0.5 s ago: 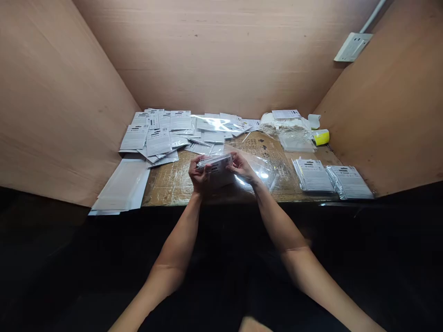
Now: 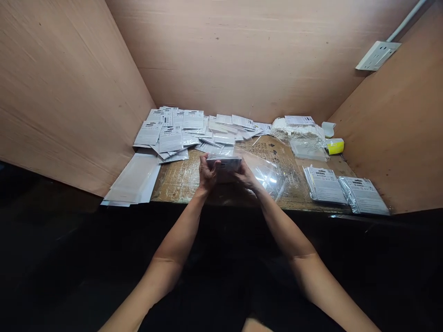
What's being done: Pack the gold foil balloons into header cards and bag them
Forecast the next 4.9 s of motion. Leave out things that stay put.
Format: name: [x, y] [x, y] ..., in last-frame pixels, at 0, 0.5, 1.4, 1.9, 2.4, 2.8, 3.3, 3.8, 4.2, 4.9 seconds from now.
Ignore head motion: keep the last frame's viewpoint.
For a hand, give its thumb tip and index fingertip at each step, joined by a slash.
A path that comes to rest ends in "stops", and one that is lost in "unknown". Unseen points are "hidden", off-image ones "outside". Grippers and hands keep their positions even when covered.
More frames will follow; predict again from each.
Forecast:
stack of white header card packets: [224, 169] [221, 168] [222, 168] [216, 170] [217, 178] [206, 179] [207, 174] [206, 172] [207, 173] [210, 189]
clear plastic bag: [224, 154] [218, 151] [222, 166] [216, 170] [217, 178] [208, 182] [206, 181] [204, 180] [208, 181] [211, 195]
right hand: [228, 173]/[230, 160] [231, 167]/[231, 159] [229, 173]/[233, 171] [228, 177]/[228, 176] [225, 177]/[225, 167] [220, 185]/[223, 172] [218, 197]/[212, 199] [215, 202]/[213, 207] [240, 202]/[238, 208] [232, 218]/[227, 215]

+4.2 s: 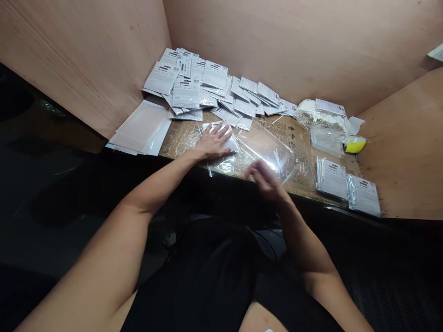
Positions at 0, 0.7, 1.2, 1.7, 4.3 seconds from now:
stack of white header card packets: [221, 139] [219, 156] [220, 154] [216, 164] [368, 182]
clear plastic bag: [221, 148] [218, 162] [220, 156] [216, 164] [368, 182]
left hand: [231, 150]/[233, 133] [209, 179]/[211, 174] [212, 155]/[205, 165] [209, 174]/[201, 172] [222, 84]/[220, 82]
right hand: [253, 174]/[249, 179] [235, 189]/[231, 185] [238, 160]/[235, 170] [231, 162]/[238, 167] unknown

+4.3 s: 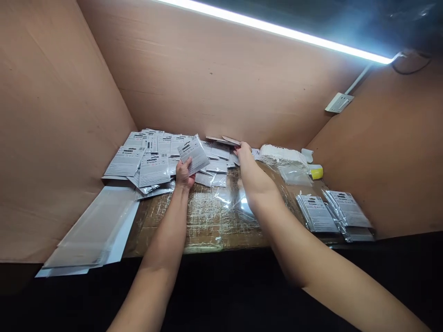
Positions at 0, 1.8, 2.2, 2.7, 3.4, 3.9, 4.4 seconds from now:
stack of white header card packets: [194, 154] [200, 156] [219, 188] [230, 168] [200, 157] [177, 155] [181, 155]
white header card packet: hidden [260, 167] [234, 179] hidden hidden hidden hidden
white header card packet: hidden hidden hidden hidden [228, 151] [219, 149] [230, 144]
left hand: [191, 156]/[189, 153] [191, 161]/[195, 161] [214, 187]/[217, 185] [228, 172]/[224, 167] [199, 159]/[198, 155] [172, 156]/[179, 156] [176, 157]/[182, 156]

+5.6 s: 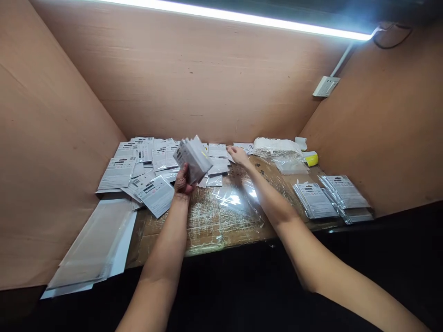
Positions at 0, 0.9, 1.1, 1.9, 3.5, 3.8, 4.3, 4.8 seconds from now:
stack of white header card packets: [193, 160] [182, 160] [184, 159] [183, 157] [202, 222] [208, 202] [193, 194] [198, 221]
white header card packet: hidden [235, 141] [239, 151] hidden hidden hidden hidden hidden
left hand: [186, 164]/[188, 160] [173, 165]/[180, 159] stops
right hand: [224, 150]/[227, 154] [235, 150]/[236, 146] [235, 160]/[237, 155] [213, 172]/[213, 162] [215, 238]/[209, 212] [213, 206]/[209, 200] [194, 221]/[192, 203] [209, 237]/[202, 209]

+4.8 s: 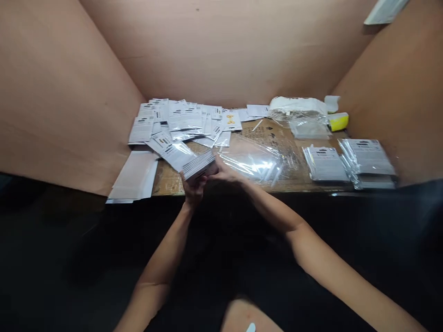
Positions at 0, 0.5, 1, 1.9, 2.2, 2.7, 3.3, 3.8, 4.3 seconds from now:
stack of white header card packets: [199, 167] [299, 176] [269, 205] [268, 225] [259, 226] [262, 219] [250, 211] [249, 201] [247, 181]
clear plastic bag: hidden [251, 161] [245, 163] [245, 172] [256, 177] [249, 177] [242, 180] [241, 171] [238, 139]
right hand: [206, 179]/[204, 160] [301, 183]/[303, 177] [278, 201]/[273, 200] [277, 215]/[267, 214] [265, 220]/[257, 222] [267, 214]/[263, 207] [256, 207]/[261, 205] [254, 201]/[257, 189] [254, 183]/[252, 167]

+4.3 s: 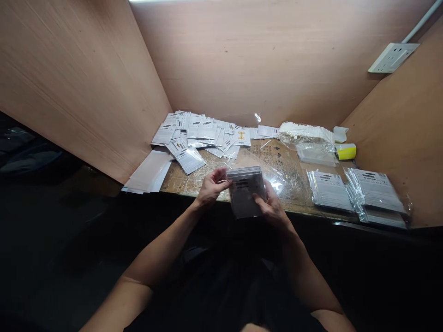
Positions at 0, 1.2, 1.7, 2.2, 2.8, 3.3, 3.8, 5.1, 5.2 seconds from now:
stack of white header card packets: [247, 191] [229, 175] [227, 176] [227, 177] [229, 171] [229, 167] [228, 167] [228, 181] [226, 181]
clear plastic bag: [244, 152] [230, 162] [227, 174] [227, 176] [231, 175] [228, 174] [228, 173] [228, 182] [226, 182]
left hand: [233, 182]/[228, 170] [224, 181]/[222, 166] [220, 182]/[217, 176] unknown
right hand: [252, 193]/[253, 179] [240, 177]/[239, 173] [239, 178]/[240, 177] [236, 182]/[235, 175] [243, 182]/[245, 171] [229, 194]/[227, 198] [237, 193]/[236, 197] [241, 181]/[240, 190] [240, 180]/[240, 187]

